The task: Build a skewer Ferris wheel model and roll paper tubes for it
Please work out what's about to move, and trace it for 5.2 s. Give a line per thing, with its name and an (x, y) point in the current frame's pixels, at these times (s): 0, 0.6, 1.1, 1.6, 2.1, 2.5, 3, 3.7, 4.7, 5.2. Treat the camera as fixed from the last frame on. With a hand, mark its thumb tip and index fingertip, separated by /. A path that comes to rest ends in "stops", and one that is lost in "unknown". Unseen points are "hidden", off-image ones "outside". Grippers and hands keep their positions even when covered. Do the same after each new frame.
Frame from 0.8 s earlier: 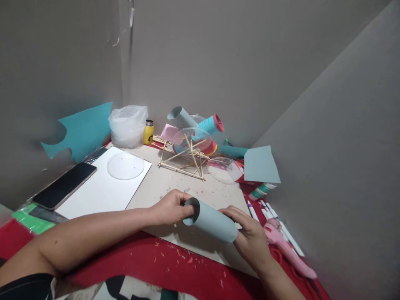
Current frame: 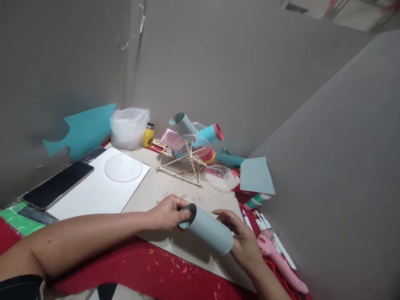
light blue paper tube: (208, 229) (210, 233) (228, 238) (219, 251) (229, 262) (214, 240) (202, 218) (199, 213) (217, 248) (221, 251)
left hand: (198, 218)/(187, 224) (204, 219)/(192, 226) (212, 220)/(212, 223) (199, 221)/(209, 225) (204, 235)/(217, 235) (196, 224)/(201, 227) (190, 223)/(194, 225) (190, 220)/(188, 221) (197, 222)/(209, 228) (194, 226)/(208, 228)
right hand: (218, 226)/(212, 218) (216, 231)/(218, 236) (223, 230)/(222, 233) (225, 235)/(219, 230) (238, 242)/(223, 235) (222, 229)/(215, 231) (215, 224)/(216, 233) (218, 219)/(224, 235) (213, 238)/(211, 239) (222, 243)/(213, 237)

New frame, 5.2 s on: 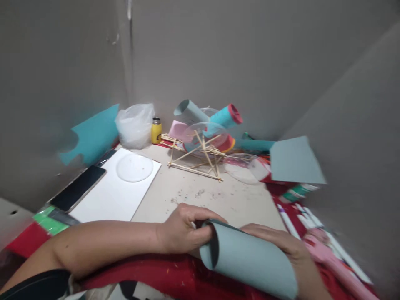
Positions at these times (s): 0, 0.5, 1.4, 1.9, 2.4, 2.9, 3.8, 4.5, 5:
light blue paper tube: (249, 259) (241, 257) (244, 254) (239, 255) (244, 217) (241, 209) (233, 207) (231, 208) (236, 206)
left hand: (212, 229)/(229, 231) (209, 225)/(225, 229) (217, 225)/(231, 229) (219, 238)/(226, 235) (209, 207)/(227, 200) (231, 211)/(226, 212) (225, 206)/(225, 212) (226, 209)/(224, 210) (225, 205)/(225, 208)

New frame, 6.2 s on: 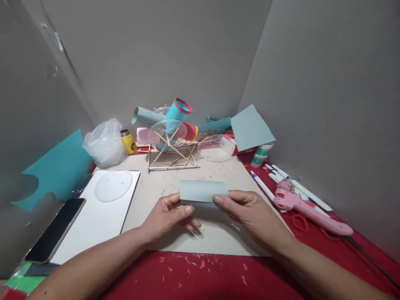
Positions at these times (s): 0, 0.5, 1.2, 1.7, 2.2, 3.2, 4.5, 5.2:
left hand: (195, 207)/(199, 204) (193, 205)/(199, 209) (190, 198)/(195, 204) (190, 198)/(196, 207) (191, 201)/(200, 207) (191, 201)/(197, 204) (189, 205)/(195, 207) (195, 216)/(195, 203)
right hand: (211, 197)/(214, 210) (209, 198)/(213, 211) (216, 198)/(227, 220) (211, 205)/(209, 215) (218, 194)/(234, 219) (210, 206)/(208, 211) (204, 205)/(204, 208) (206, 200)/(214, 217)

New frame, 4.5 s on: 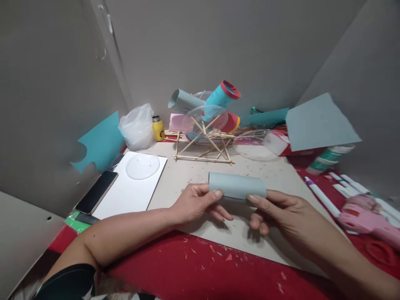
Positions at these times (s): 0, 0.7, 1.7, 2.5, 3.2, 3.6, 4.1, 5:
left hand: (227, 192)/(229, 198) (233, 205)/(231, 193) (232, 195)/(232, 200) (230, 195)/(228, 199) (229, 188)/(228, 193) (228, 191)/(230, 198) (227, 187)/(230, 195) (227, 187)/(226, 191)
right hand: (243, 197)/(239, 201) (248, 192)/(252, 211) (248, 193)/(239, 198) (244, 199)/(266, 227) (262, 185)/(257, 204) (253, 191)/(252, 207) (255, 191)/(254, 209) (255, 188)/(256, 207)

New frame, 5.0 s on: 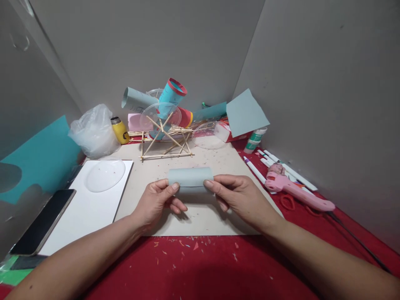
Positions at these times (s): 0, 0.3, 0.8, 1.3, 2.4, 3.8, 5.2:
left hand: (183, 185)/(184, 187) (183, 184)/(183, 187) (179, 195)/(184, 201) (182, 204)/(190, 211) (184, 204)/(186, 203) (184, 188)/(186, 190) (180, 184)/(188, 188)
right hand: (203, 181)/(208, 197) (203, 183)/(205, 197) (204, 188)/(203, 196) (204, 197)/(206, 205) (200, 193)/(205, 198) (200, 188)/(211, 205) (200, 189)/(208, 205)

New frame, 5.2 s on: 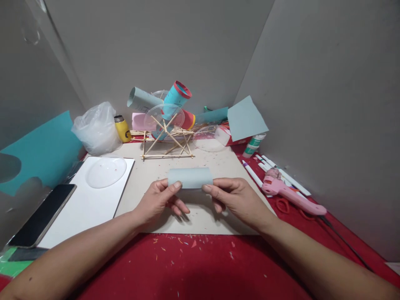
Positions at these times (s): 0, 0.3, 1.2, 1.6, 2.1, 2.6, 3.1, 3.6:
left hand: (183, 182)/(189, 187) (187, 186)/(189, 194) (181, 180)/(181, 190) (180, 203)/(182, 212) (182, 200)/(183, 208) (187, 188)/(188, 202) (185, 189)/(189, 202) (181, 189)/(188, 200)
right hand: (202, 187)/(209, 203) (204, 188)/(213, 203) (244, 155)/(226, 172) (229, 160)/(216, 173) (218, 166)/(213, 185) (203, 187)/(194, 190) (199, 191)/(187, 191) (196, 193)/(194, 195)

